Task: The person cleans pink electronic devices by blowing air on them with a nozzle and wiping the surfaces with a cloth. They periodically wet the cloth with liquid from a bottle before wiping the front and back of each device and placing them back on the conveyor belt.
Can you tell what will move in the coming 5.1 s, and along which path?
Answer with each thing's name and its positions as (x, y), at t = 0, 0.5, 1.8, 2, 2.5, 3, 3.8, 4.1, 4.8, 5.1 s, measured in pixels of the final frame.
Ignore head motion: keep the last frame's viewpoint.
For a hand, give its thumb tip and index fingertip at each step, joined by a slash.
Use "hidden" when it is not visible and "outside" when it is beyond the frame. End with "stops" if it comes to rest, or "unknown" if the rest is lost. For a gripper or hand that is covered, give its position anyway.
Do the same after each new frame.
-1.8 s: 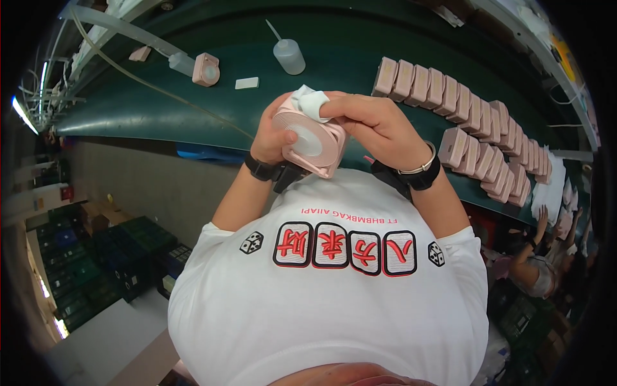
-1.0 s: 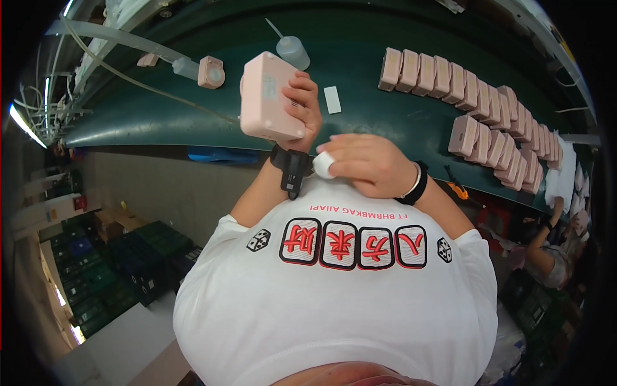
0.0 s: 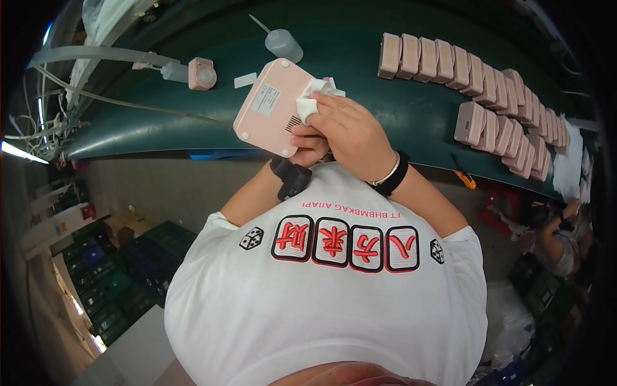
pink electronic device: (275, 107) (298, 106) (247, 179) (248, 187) (262, 164) (431, 116) (455, 114) stops
pink electronic device: (202, 74) (202, 74) (202, 74) (202, 74) (202, 74) (202, 74) (202, 74) (202, 74) (225, 82) (235, 136)
white wiping cloth: (316, 97) (382, 130) stops
orange air blow gun: (466, 179) (466, 179) (348, 154) (336, 149) (338, 152) (451, 202) (451, 167) (418, 158) (368, 129) (342, 135)
left hand: (300, 99)/(329, 88) (312, 105)/(342, 97) (242, 179)/(256, 166) (247, 177)/(232, 169) (257, 153)/(245, 139) (432, 107)/(416, 86) (276, 79)/(250, 82) (215, 93)/(194, 106) (209, 90)/(209, 87) (231, 143)/(222, 138)
right hand: (327, 126)/(313, 115) (408, 145)/(409, 142) (350, 167)/(362, 154) (340, 161)/(351, 149) (351, 166)/(362, 155) (446, 210)/(452, 202) (443, 175)/(445, 165) (406, 162)/(409, 153) (354, 144)/(353, 130) (342, 148)/(352, 140)

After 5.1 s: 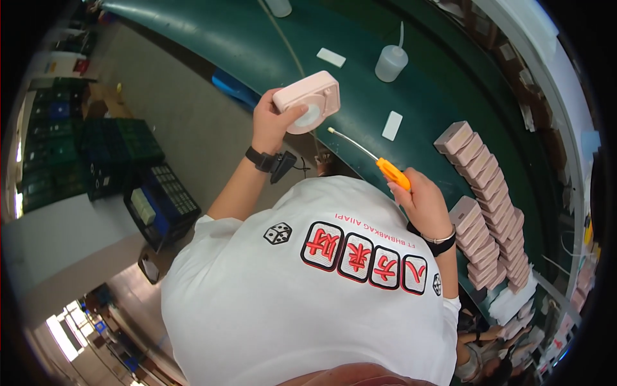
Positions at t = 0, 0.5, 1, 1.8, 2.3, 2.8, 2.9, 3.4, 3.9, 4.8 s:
pink electronic device: (308, 101) (285, 168) (267, 141) (344, 119) (402, 155) (423, 177) (427, 186) (437, 202) (436, 209) (448, 209)
orange air blow gun: (393, 174) (393, 188) (382, 191) (434, 227) (428, 248) (423, 268) (422, 263) (421, 251) (423, 253) (428, 256)
left hand: (302, 104)/(292, 92) (274, 171)/(276, 152) (249, 146)/(262, 141) (323, 114)/(337, 117) (378, 162)/(396, 135) (391, 174)/(414, 178) (393, 181)/(415, 187) (406, 198)/(423, 194) (407, 214)/(411, 222) (387, 94)/(370, 60)
right hand: (396, 188)/(404, 187) (394, 198)/(404, 200) (385, 199)/(393, 198) (427, 232)/(427, 229) (421, 249)/(421, 247) (418, 259)/(424, 260) (418, 254)/(421, 254) (416, 242)/(414, 240) (434, 222)/(436, 200) (437, 209)/(443, 220)

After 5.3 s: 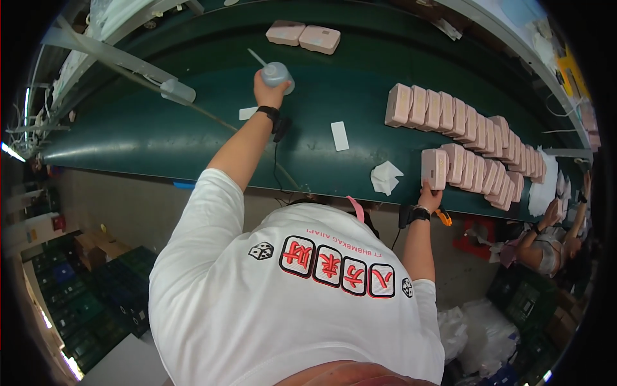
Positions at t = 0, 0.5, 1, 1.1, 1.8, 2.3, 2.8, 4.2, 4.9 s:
pink electronic device: (319, 39) (319, 39) (349, 35) (342, 38) (355, 36) (327, 68) (308, 179) (312, 239) (290, 247)
pink electronic device: (285, 33) (285, 33) (285, 33) (285, 33) (300, 40) (282, 99) (276, 104) stops
orange air blow gun: (443, 217) (443, 217) (443, 217) (443, 217) (443, 217) (443, 217) (443, 217) (451, 212) (380, 267)
translucent squeeze bottle: (278, 77) (197, 93) (204, 92) stops
left hand: (292, 83)/(267, 69) (205, 89)/(183, 95) (318, 60)/(320, 65) (314, 53)/(317, 61) (288, 65)/(302, 66) (280, 121)/(291, 113) (321, 127)/(344, 139) (289, 225)/(295, 212) (285, 240)/(272, 225)
right hand: (425, 179)/(433, 181) (408, 149)/(416, 147) (365, 55)/(372, 61) (355, 55)/(362, 62) (357, 54)/(359, 62) (374, 97)/(369, 100) (372, 162)/(380, 139) (443, 205)/(443, 203) (382, 255)/(393, 246)

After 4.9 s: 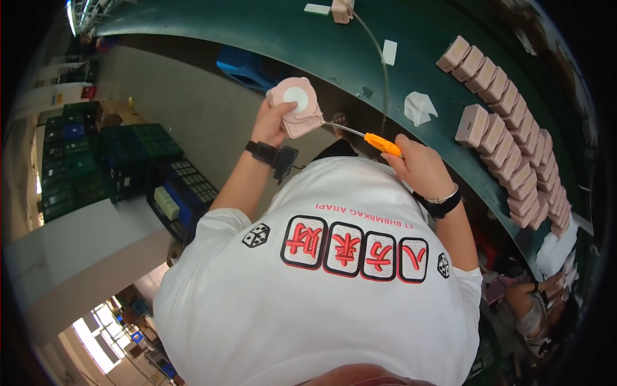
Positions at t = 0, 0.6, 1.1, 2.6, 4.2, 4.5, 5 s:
pink electronic device: (297, 107) (284, 126) (274, 142) (456, 111) (464, 111) stops
pink electronic device: (342, 10) (342, 10) (342, 10) (342, 10) (343, 10) (365, 14) (324, 58)
orange air blow gun: (383, 145) (375, 129) (380, 128) (453, 231) (424, 138) (423, 118) (406, 111)
left hand: (296, 104)/(290, 90) (275, 136)/(287, 118) (264, 134)/(275, 128) (463, 111)/(456, 81) (354, 5)/outside (365, 5)/(363, 4) (320, 51)/(323, 36)
right hand: (388, 158)/(403, 156) (380, 139)/(394, 136) (382, 139)/(395, 139) (445, 232)/(445, 231) (419, 142)/(426, 137) (417, 123)/(424, 120) (408, 121)/(424, 124)

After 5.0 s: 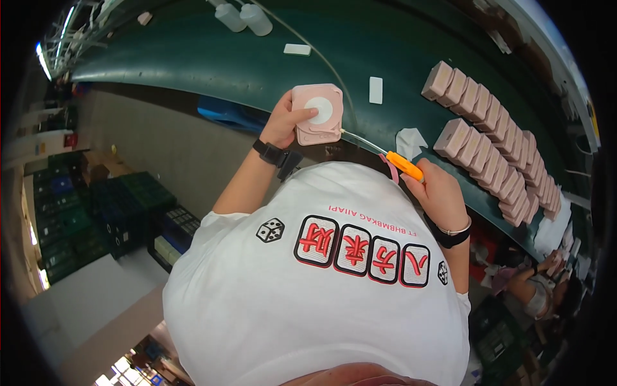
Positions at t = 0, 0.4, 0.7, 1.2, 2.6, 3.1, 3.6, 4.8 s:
pink electronic device: (317, 114) (296, 142) (293, 151) (269, 158) (291, 123) (325, 122) (348, 116) (312, 99)
white wiping cloth: (410, 143) (410, 143) (410, 143) (410, 143) (410, 143) (410, 143) (410, 143) (401, 123)
orange air blow gun: (405, 166) (393, 187) (397, 187) (399, 172) (421, 185) (428, 183) (449, 202) (415, 150)
left hand: (315, 111)/(314, 91) (291, 151)/(293, 128) (287, 160)/(292, 138) (253, 153)/(271, 141) (270, 110)/(292, 105) (320, 96)/(351, 110) (342, 93)/(366, 110) (306, 77)/(331, 96)
right hand: (409, 179)/(422, 177) (397, 179)/(411, 175) (395, 178)/(409, 172) (393, 169)/(407, 165) (412, 192)/(408, 185) (412, 200)/(409, 192) (418, 213)/(424, 206) (400, 126)/(404, 122)

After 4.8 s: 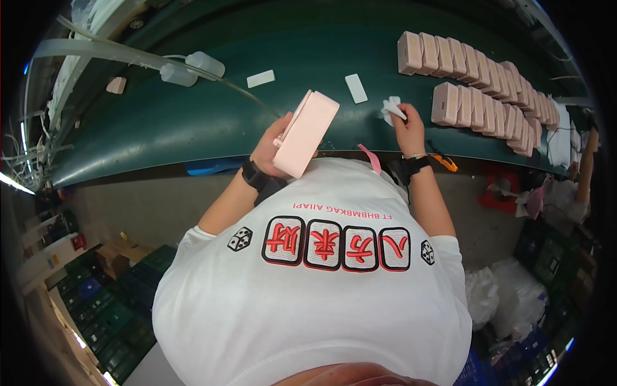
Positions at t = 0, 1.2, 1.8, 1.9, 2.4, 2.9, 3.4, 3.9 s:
pink electronic device: (306, 133) (320, 146) (314, 136) (312, 140) (311, 137) (308, 128) (292, 100) (366, 122)
white wiping cloth: (392, 110) (389, 90) (318, 142) (322, 131) (356, 120) (297, 128) (395, 106) (442, 125)
left hand: (288, 112)/(322, 121) (297, 122)/(327, 133) (303, 115)/(333, 124) (301, 116)/(328, 123) (288, 119)/(321, 124) (288, 112)/(323, 116) (283, 106)/(286, 80) (366, 143)/(351, 102)
right hand: (395, 115)/(396, 109) (388, 88)/(387, 85) (350, 148)/(327, 139) (353, 141)/(328, 132) (380, 116)/(367, 101) (327, 137)/(310, 128) (401, 105)/(392, 94) (442, 121)/(432, 100)

